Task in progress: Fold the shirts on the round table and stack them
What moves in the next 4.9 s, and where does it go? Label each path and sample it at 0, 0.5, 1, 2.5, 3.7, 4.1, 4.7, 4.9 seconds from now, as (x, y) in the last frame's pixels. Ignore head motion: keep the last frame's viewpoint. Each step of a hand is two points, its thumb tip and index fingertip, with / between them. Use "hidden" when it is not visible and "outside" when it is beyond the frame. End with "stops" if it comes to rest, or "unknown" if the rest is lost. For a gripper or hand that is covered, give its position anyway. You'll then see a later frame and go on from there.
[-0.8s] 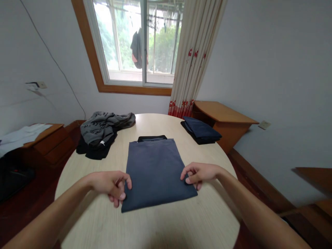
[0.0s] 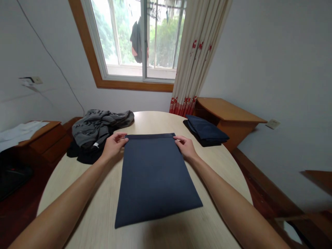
blue-gray polo shirt: (156, 176) (155, 177) (155, 178) (155, 159) (156, 152) (154, 152) (154, 157) (154, 157)
left hand: (131, 140)/(127, 137) (129, 141)/(127, 138) (153, 163)/(154, 152) (134, 162)/(139, 154) (136, 159)/(133, 146) (135, 158)/(133, 145) (133, 158)/(129, 150) (134, 153)/(127, 157)
right hand: (175, 142)/(172, 139) (174, 144)/(170, 138) (156, 158)/(156, 146) (175, 157)/(172, 148) (178, 152)/(178, 144) (177, 149)/(178, 142) (178, 153)/(179, 150) (177, 151)/(180, 154)

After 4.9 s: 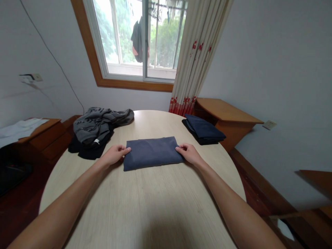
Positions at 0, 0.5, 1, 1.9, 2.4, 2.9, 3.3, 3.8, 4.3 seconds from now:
blue-gray polo shirt: (153, 153) (153, 153) (153, 153) (155, 166) (155, 162) (154, 162) (153, 162) (156, 161) (147, 164)
left hand: (133, 149)/(127, 153) (133, 147)/(126, 155) (132, 146)/(123, 153) (134, 151)/(123, 159) (132, 146)/(125, 152) (149, 159)/(147, 150) (148, 164)/(146, 152) (155, 180)/(153, 155) (127, 147)/(125, 143)
right hand: (175, 148)/(178, 151) (175, 149)/(179, 147) (174, 149)/(180, 146) (175, 148)/(177, 144) (175, 144)/(178, 142) (159, 156)/(156, 145) (159, 156)/(162, 145) (167, 153)/(166, 144) (162, 178)/(169, 179)

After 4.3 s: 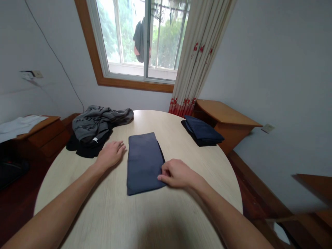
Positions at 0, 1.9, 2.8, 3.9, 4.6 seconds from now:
blue-gray polo shirt: (145, 163) (203, 125) (204, 129) stops
gray shirt with black lettering: (98, 122) (98, 122) (98, 122) (96, 122) (115, 134)
left hand: (126, 146)/(124, 142) (150, 170)/(152, 165) (114, 137)/(110, 130) (84, 131)/(83, 134) (112, 127)/(113, 130)
right hand: (159, 178)/(167, 179) (203, 115)/(206, 115) (163, 150)/(162, 147) (165, 153)/(164, 147) (163, 151)/(162, 146)

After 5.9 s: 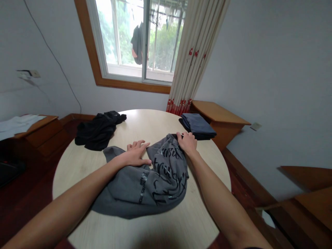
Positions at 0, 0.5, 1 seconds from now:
gray shirt with black lettering: (148, 181) (148, 179) (141, 162)
left hand: (151, 160)/(149, 142) (151, 157)/(152, 157) (114, 122)/(115, 123)
right hand: (178, 132)/(182, 135) (165, 141)/(163, 134) (182, 131)/(185, 126)

